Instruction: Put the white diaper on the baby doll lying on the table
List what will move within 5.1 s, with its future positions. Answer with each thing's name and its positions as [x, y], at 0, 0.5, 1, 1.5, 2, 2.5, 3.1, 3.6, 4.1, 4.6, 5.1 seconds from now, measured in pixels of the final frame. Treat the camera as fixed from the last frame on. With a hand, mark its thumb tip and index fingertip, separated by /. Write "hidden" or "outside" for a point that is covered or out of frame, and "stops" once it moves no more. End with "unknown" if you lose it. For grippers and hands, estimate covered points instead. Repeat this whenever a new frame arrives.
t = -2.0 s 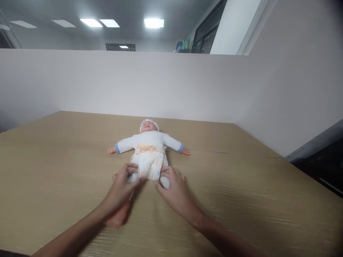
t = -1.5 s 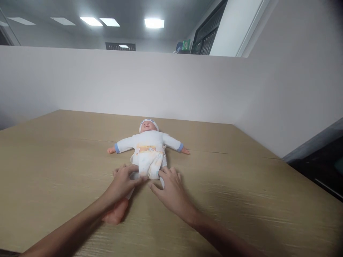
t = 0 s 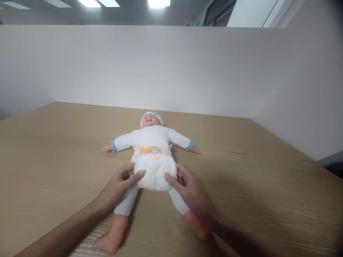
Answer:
right hand: [164, 172]/[165, 174] [163, 175]/[161, 176] [163, 182]/[163, 181] [161, 191]/[164, 190] [161, 186]/[168, 191] [160, 190]/[168, 194] [160, 188]/[166, 192] [160, 195]/[164, 192] [162, 189]/[166, 189] [161, 187]/[171, 191] [168, 172]/[177, 192]

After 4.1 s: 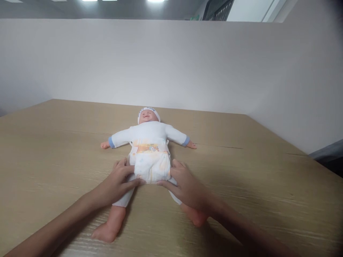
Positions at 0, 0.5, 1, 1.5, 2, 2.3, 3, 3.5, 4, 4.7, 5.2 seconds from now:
left hand: [146, 179]/[143, 180] [145, 177]/[141, 178] [140, 166]/[131, 180] [140, 165]/[137, 178] [137, 160]/[133, 176] [140, 170]/[137, 178] [137, 175]/[141, 174] [140, 178]/[140, 177] [141, 189]/[139, 176] [133, 185]/[137, 176] [132, 183]/[137, 176]
right hand: [157, 182]/[162, 182] [156, 179]/[166, 183] [163, 165]/[172, 184] [162, 166]/[167, 180] [162, 166]/[162, 178] [155, 182]/[154, 172] [154, 179]/[151, 172] [154, 180]/[152, 170] [154, 190]/[154, 176] [161, 186]/[161, 182] [161, 187]/[160, 182]

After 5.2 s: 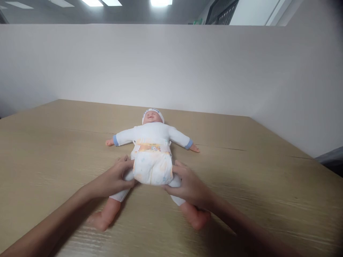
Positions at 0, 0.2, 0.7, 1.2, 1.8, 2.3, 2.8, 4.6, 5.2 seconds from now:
left hand: [136, 181]/[140, 174] [135, 181]/[141, 175] [142, 183]/[143, 173] [144, 185]/[139, 181] [144, 177]/[145, 172] [143, 171]/[144, 173] [141, 164]/[143, 172] [133, 158]/[132, 167] [119, 143]/[119, 142]
right hand: [164, 185]/[163, 180] [164, 186]/[163, 181] [159, 187]/[160, 177] [160, 186]/[161, 181] [160, 181]/[159, 177] [161, 176]/[161, 175] [163, 170]/[160, 171] [163, 170]/[164, 171] [181, 153]/[185, 155]

